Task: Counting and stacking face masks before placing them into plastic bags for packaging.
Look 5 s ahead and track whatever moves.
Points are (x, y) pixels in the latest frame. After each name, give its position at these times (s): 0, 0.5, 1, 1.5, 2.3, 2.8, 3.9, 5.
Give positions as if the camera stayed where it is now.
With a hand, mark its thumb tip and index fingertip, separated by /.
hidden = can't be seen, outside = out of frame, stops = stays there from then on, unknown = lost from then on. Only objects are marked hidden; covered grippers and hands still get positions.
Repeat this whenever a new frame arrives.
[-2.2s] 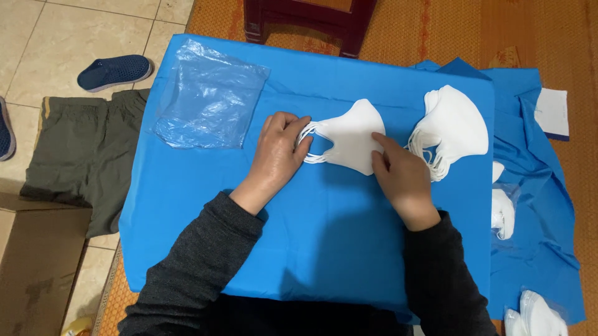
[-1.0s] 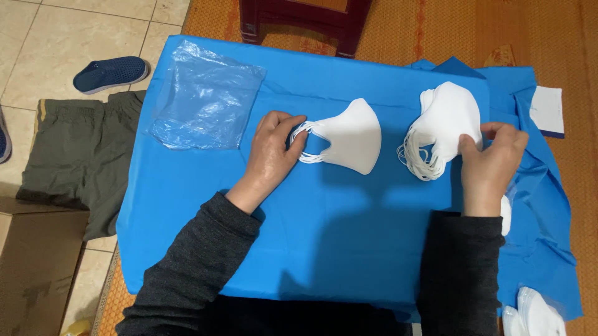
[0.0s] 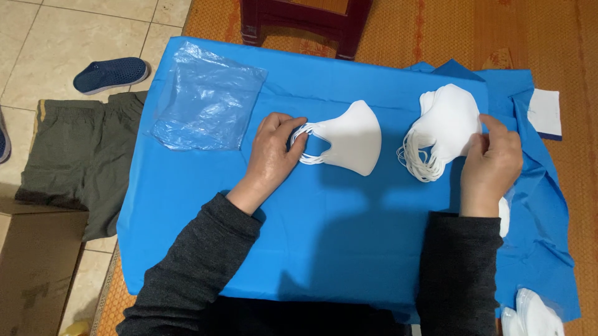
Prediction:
white face mask: (449, 122) (445, 124) (366, 137) (354, 135) (352, 137) (352, 137) (352, 137) hidden
white face mask: hidden hidden (453, 122) (453, 122) (453, 122) (446, 122) (444, 119) (357, 134)
left hand: (304, 135)/(304, 117) (305, 134)/(303, 116) (331, 184)/(335, 119) (304, 132)/(308, 111) (309, 136)/(306, 119) (304, 127)/(305, 114) (311, 132)/(311, 116) (302, 133)/(310, 114)
right hand: (481, 141)/(484, 116) (475, 135)/(479, 132) (399, 147)/(408, 140) (378, 148)/(380, 126) (437, 131)/(435, 119) (456, 138)/(477, 122) (461, 136)/(465, 116) (381, 151)/(370, 140)

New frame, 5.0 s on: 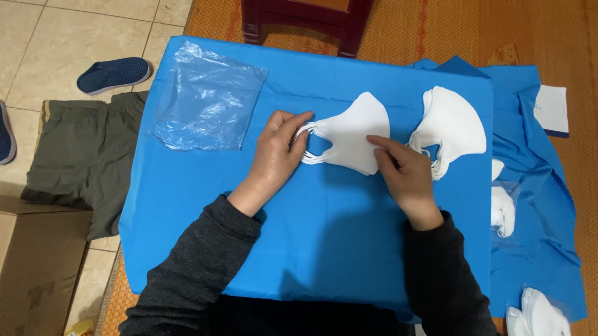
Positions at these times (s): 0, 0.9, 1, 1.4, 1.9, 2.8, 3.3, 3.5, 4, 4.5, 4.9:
white face mask: (454, 123) (454, 123) (454, 123) (450, 121) (450, 121) (443, 115) (369, 127) (361, 131) (355, 135) stops
left hand: (303, 132)/(311, 113) (308, 132)/(305, 112) (308, 131)/(305, 113) (308, 131)/(307, 114) (308, 131)/(307, 114) (322, 143)/(322, 115) (317, 141)/(312, 101) (308, 135)/(306, 104) (309, 136)/(312, 114) (311, 137)/(309, 115) (307, 130)/(305, 110)
right hand: (382, 150)/(371, 139) (469, 131)/(473, 115) (469, 137)/(486, 117) (459, 139)/(484, 120) (459, 139)/(482, 122) (468, 132)/(484, 132) (393, 154)/(397, 125) (385, 157)/(383, 132) (377, 156)/(373, 138) (406, 145)/(405, 128) (470, 138)/(500, 121)

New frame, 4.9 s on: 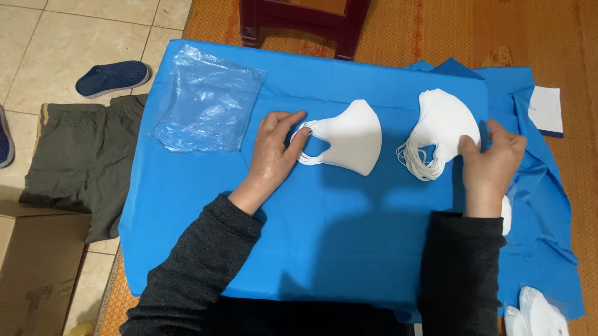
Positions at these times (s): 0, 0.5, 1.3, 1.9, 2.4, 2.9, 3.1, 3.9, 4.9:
white face mask: (447, 123) (446, 123) (444, 122) (449, 122) (422, 130) (365, 127) (358, 132) (352, 136) (352, 136)
left hand: (305, 131)/(303, 111) (305, 130)/(303, 112) (305, 130)/(304, 112) (305, 132)/(304, 113) (327, 169)/(332, 119) (304, 132)/(301, 100) (309, 132)/(308, 107) (308, 130)/(302, 109) (307, 131)/(304, 111)
right hand: (466, 138)/(495, 121) (462, 141)/(479, 123) (464, 140)/(468, 136) (476, 132)/(475, 130) (443, 140)/(445, 140) (391, 145)/(404, 115) (385, 148)/(387, 123) (452, 133)/(452, 116) (452, 140)/(471, 127)

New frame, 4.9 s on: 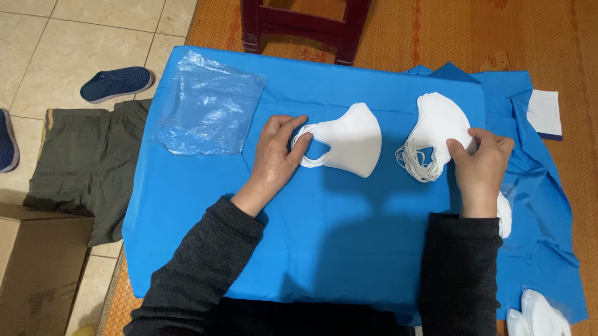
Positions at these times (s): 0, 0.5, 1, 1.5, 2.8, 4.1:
white face mask: (441, 125) (443, 124) (446, 124) (440, 131) (352, 139) (352, 139)
left hand: (307, 135)/(304, 116) (307, 136)/(305, 117) (306, 137)/(305, 118) (320, 145)/(316, 114) (309, 139)/(307, 122) (309, 139)/(307, 120)
right hand: (450, 143)/(470, 130) (452, 143)/(460, 137) (452, 143)/(477, 119) (471, 136)/(477, 132) (430, 136)/(429, 125) (462, 138)/(471, 135)

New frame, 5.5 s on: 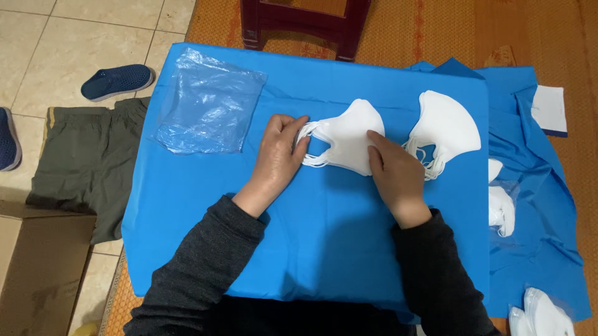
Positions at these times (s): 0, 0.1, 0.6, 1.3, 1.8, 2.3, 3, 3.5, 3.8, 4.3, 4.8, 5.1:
white face mask: (448, 125) (448, 125) (448, 125) (442, 124) (441, 123) (444, 123) (440, 123) (359, 130) (356, 134) stops
left hand: (306, 136)/(307, 118) (310, 139)/(307, 119) (311, 136)/(302, 110) (309, 137)/(305, 116) (309, 137)/(304, 117) (309, 137)/(305, 116) (321, 143)/(311, 113) (306, 136)/(303, 104) (306, 136)/(307, 110) (310, 141)/(308, 116) stops
right hand: (373, 148)/(371, 133) (373, 149)/(372, 134) (467, 137)/(485, 120) (455, 140)/(473, 127) (456, 138)/(469, 134) (461, 138)/(475, 119) (472, 130)/(476, 128) (386, 146)/(399, 112) (381, 149)/(383, 121) (403, 142)/(402, 125) (457, 139)/(486, 120) (456, 140)/(479, 120)

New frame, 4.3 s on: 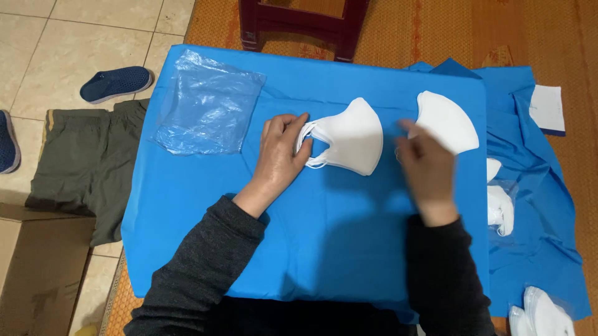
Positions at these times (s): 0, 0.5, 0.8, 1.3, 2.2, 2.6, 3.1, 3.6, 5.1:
white face mask: (448, 122) (448, 122) (443, 123) (436, 125) (353, 135) (352, 134) (353, 133) (353, 133) hidden
white face mask: hidden hidden hidden hidden (444, 124) (444, 124) (444, 124) (439, 122) (368, 121)
left hand: (309, 141)/(307, 117) (312, 139)/(307, 115) (311, 139)/(307, 116) (320, 143)/(311, 110) (308, 135)/(308, 112) (305, 138)/(308, 118) (309, 135)/(305, 113) (306, 135)/(306, 115) (306, 135)/(291, 94)
right hand: (402, 141)/(400, 124) (456, 138)/(484, 119) (454, 139)/(477, 119) (470, 128)/(477, 127) (378, 150)/(377, 128) (376, 150)/(370, 133) (464, 136)/(480, 114) (450, 138)/(466, 122) (396, 143)/(391, 116)

